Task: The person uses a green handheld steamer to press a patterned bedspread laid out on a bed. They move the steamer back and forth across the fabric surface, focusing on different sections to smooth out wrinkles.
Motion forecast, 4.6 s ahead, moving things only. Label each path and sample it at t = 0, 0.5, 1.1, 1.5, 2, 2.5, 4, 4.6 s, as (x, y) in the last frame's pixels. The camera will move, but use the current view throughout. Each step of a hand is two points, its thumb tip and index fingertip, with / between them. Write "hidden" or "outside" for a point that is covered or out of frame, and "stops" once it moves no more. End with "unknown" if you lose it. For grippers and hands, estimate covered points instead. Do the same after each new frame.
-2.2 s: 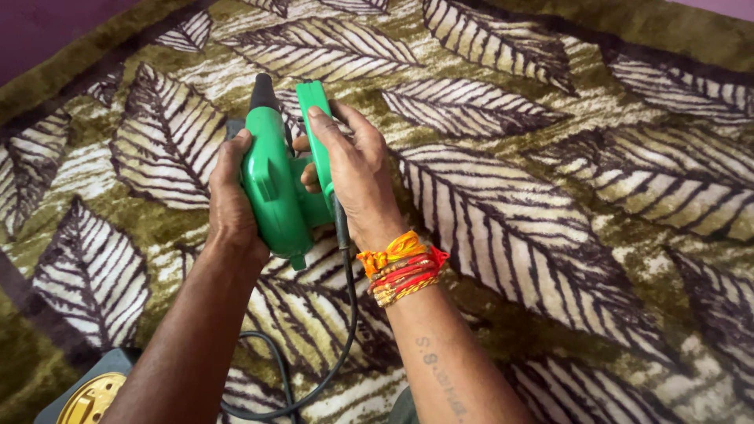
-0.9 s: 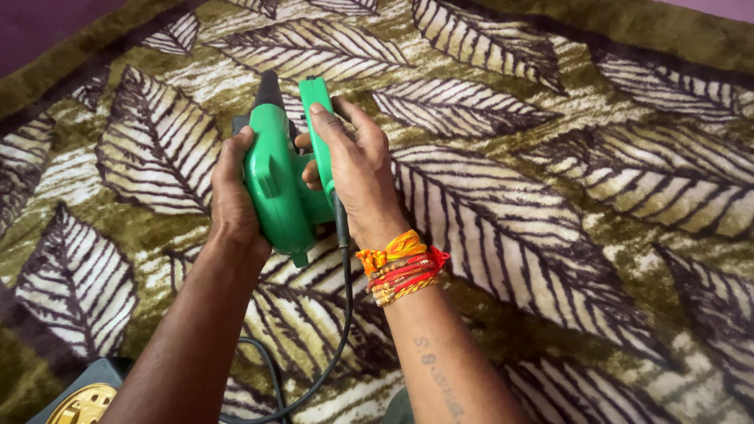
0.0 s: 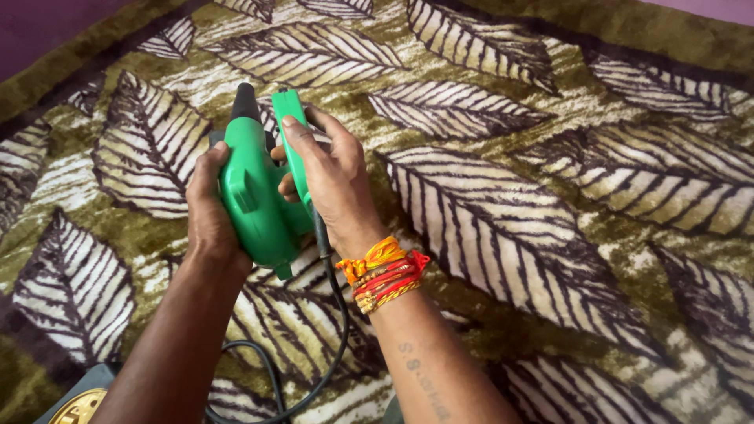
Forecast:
green handheld steamer with black nozzle and cord: (263, 186) (265, 190) (266, 194) (267, 196) (267, 196) (268, 200) (276, 205) (276, 208)
left hand: (215, 147)/(260, 154) (218, 151)/(262, 159) (220, 156)/(266, 161) (219, 157)/(261, 161) (219, 164)/(264, 164) (221, 166)/(271, 168) (228, 175)/(266, 169) (224, 178)/(256, 175)
right hand: (288, 121)/(286, 109) (289, 123)/(283, 122) (290, 128)/(286, 121) (292, 131)/(286, 124) (292, 131)/(284, 124) (295, 133)/(287, 128) (301, 139)/(291, 129) (302, 142)/(297, 130)

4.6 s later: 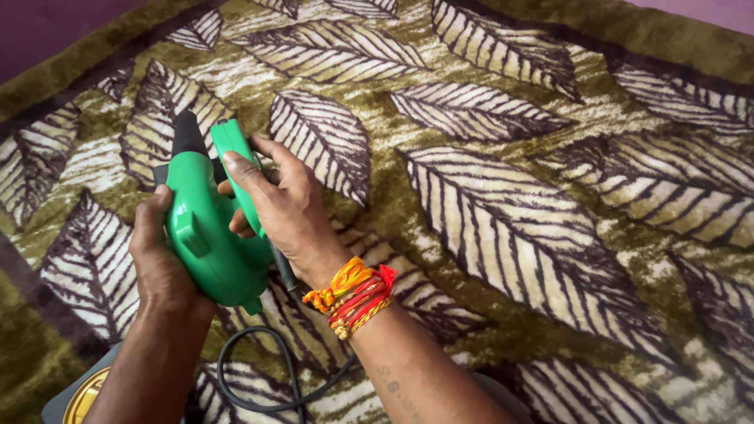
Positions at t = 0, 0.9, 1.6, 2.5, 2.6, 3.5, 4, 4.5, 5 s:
green handheld steamer with black nozzle and cord: (213, 223) (217, 226) (218, 230) (214, 233) (216, 232) (218, 237) (221, 240) stops
left hand: (156, 191)/(200, 186) (161, 196)/(200, 187) (161, 202)/(198, 195) (155, 205)/(195, 196) (156, 207)/(196, 199) (155, 209)/(206, 200) (160, 215)/(210, 206) (159, 219)/(201, 209) (164, 218)/(202, 205)
right hand: (229, 159)/(243, 142) (232, 158)/(232, 145) (235, 162)/(233, 148) (233, 168)/(229, 153) (231, 166)/(225, 151) (235, 171)/(231, 156) (238, 174)/(231, 157) stops

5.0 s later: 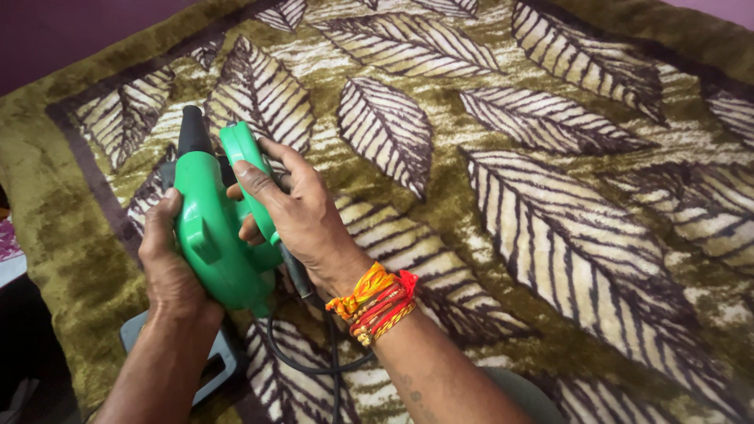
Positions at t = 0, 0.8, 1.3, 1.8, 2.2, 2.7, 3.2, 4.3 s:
green handheld steamer with black nozzle and cord: (223, 224) (219, 220) (217, 215) (215, 207) (212, 207) (210, 204) (208, 204) (203, 196)
left hand: (168, 198)/(212, 190) (164, 189)/(212, 185) (166, 179)/(210, 179) (165, 172)/(215, 175) (162, 171)/(213, 172) (161, 167)/(212, 169) (160, 165)/(211, 170) (164, 155)/(216, 163)
right hand: (240, 167)/(240, 145) (239, 164)/(244, 141) (242, 157)/(249, 140) (238, 150)/(245, 131) (232, 152)/(248, 132) (229, 151)/(255, 128) (227, 153)/(238, 133) (221, 146)/(236, 125)

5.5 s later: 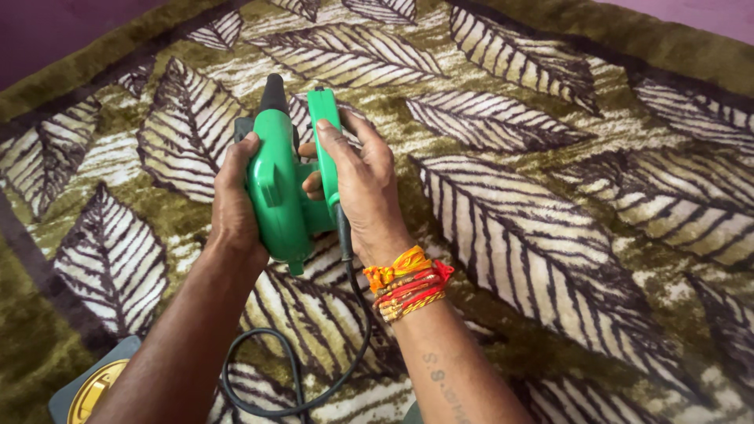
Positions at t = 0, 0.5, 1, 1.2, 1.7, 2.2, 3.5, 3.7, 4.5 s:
green handheld steamer with black nozzle and cord: (286, 181) (290, 184) (293, 187) (293, 184) (295, 186) (299, 187) (295, 191) (298, 188) (299, 171)
left hand: (249, 138)/(286, 149) (249, 140)/(287, 151) (252, 144)/(287, 150) (252, 145)/(285, 152) (254, 148)/(284, 156) (255, 149)/(287, 158) (253, 152)/(282, 158) (258, 148)/(290, 153) (265, 124)/(300, 137)
right hand: (323, 126)/(318, 112) (324, 126)/(318, 113) (327, 131)/(321, 113) (329, 131)/(320, 109) (333, 139)/(318, 125) (334, 139)/(318, 120) (330, 145)/(316, 128) (333, 143)/(321, 125) (333, 131)/(329, 110)

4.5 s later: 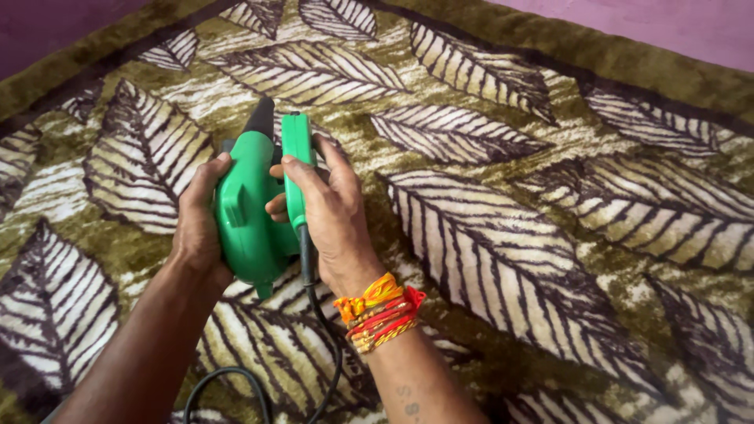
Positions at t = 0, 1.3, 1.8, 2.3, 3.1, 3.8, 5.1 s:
green handheld steamer with black nozzle and cord: (259, 201) (255, 187) (242, 179) (242, 176) (241, 169) stops
left hand: (220, 154)/(260, 165) (231, 139)/(270, 157) (223, 128)/(263, 146) (223, 125)/(263, 145) (228, 116)/(267, 141) (231, 118)/(268, 139) (222, 120)/(262, 141)
right hand: (290, 160)/(287, 138) (286, 154)/(295, 128) (272, 147)/(279, 131) (272, 148)/(280, 132) (272, 143)/(287, 123) (271, 144)/(288, 125) (265, 147)/(280, 127)

